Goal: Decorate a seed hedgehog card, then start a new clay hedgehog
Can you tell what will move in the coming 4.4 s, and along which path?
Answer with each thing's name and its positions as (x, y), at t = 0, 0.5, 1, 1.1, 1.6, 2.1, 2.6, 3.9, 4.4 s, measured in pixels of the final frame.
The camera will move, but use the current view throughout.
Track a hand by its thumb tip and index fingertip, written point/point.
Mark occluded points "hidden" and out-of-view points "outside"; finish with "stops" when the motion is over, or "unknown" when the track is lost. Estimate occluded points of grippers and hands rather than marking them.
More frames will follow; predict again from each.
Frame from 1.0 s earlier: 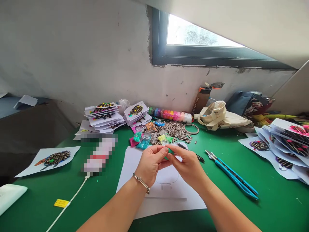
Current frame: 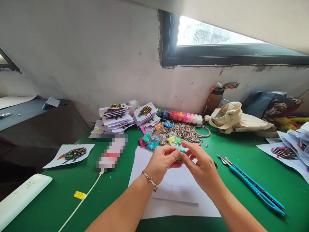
teal green clay piece: (181, 155) (179, 157) (184, 156) (182, 154) (183, 160) (182, 157) (182, 155) (185, 160) (184, 158)
left hand: (186, 150)/(185, 153) (184, 153)/(181, 156) (184, 151)/(185, 154) (186, 155)/(184, 159) (186, 152)/(183, 160) (185, 153)/(182, 160) (182, 150)/(179, 158) (185, 152)/(184, 163) (182, 149)/(179, 155)
right hand: (181, 153)/(179, 145) (181, 154)/(179, 157) (185, 151)/(186, 161) (185, 150)/(185, 159) (183, 150)/(185, 160) (179, 156)/(182, 163) (181, 154)/(182, 163) (185, 150)/(188, 159) (186, 149)/(182, 153)

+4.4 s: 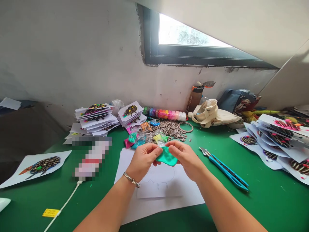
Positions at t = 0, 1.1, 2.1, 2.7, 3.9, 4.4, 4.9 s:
teal green clay piece: (167, 156) (164, 152) (160, 158) (157, 167) (154, 158) (150, 156) (148, 157)
left hand: (165, 148)/(163, 154) (164, 146)/(161, 154) (155, 158)/(152, 166) (160, 163)/(159, 168) (153, 155)/(154, 157) (150, 152)/(152, 153) (149, 150)/(150, 155)
right hand: (168, 147)/(165, 151) (168, 150)/(162, 155) (165, 154)/(165, 159) (160, 162)/(159, 165) (157, 163)/(157, 163) (149, 163)/(149, 169) (153, 158)/(152, 168)

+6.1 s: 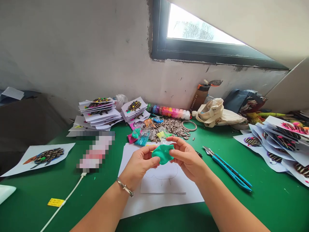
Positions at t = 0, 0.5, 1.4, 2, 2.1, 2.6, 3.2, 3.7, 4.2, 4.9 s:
teal green clay piece: (163, 154) (164, 162) (164, 160) (163, 161) (161, 157) (162, 155) (165, 169) (166, 170) stops
left hand: (163, 158)/(161, 148) (164, 163)/(163, 149) (163, 159)/(161, 148) (163, 159)/(161, 149) (159, 154)/(158, 147) (157, 150)/(155, 149) (155, 167)/(154, 173) (157, 166)/(153, 176) (153, 165)/(153, 174) (153, 167)/(158, 171)
right hand: (169, 149)/(168, 140) (165, 153)/(162, 152) (163, 159)/(163, 157) (164, 157)/(161, 151) (166, 153)/(162, 144) (170, 151)/(166, 145) (173, 163)/(170, 164) (176, 163)/(172, 166) stops

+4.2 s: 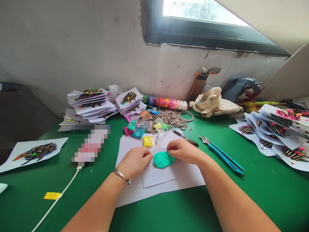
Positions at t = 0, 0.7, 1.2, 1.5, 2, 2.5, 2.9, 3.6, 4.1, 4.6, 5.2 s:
left hand: (150, 156)/(150, 164) (150, 157)/(155, 161) (153, 157)/(153, 162) (152, 156)/(152, 162) (151, 154)/(152, 160) stops
right hand: (173, 152)/(169, 155) (173, 152)/(169, 154) (172, 151)/(169, 154) (171, 152)/(169, 154) (179, 151)/(172, 147) (182, 162)/(169, 155) (184, 159)/(172, 150) (184, 161)/(173, 161) (183, 163)/(173, 163) (185, 164)/(173, 164) (185, 165)/(173, 166)

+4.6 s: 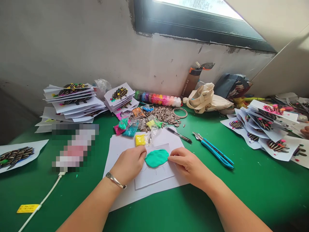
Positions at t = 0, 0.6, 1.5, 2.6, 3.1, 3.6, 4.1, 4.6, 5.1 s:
right hand: (178, 163)/(166, 163) (178, 163)/(166, 165) (179, 166)/(165, 170) (180, 167)/(160, 165) (179, 168)/(159, 166) (176, 168)/(158, 168) (174, 168)/(158, 165) (174, 170)/(156, 168) (169, 172)/(154, 171)

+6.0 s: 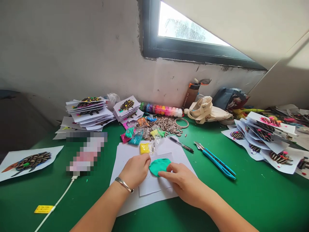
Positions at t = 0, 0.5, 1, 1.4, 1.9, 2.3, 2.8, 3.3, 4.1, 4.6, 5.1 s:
right hand: (174, 180)/(159, 175) outside (172, 185)/(154, 189) (178, 183)/(158, 175) (173, 184)/(154, 175) (171, 185)/(151, 172) (170, 184)/(151, 172) (172, 183)/(152, 170) (180, 167)/(163, 152) stops

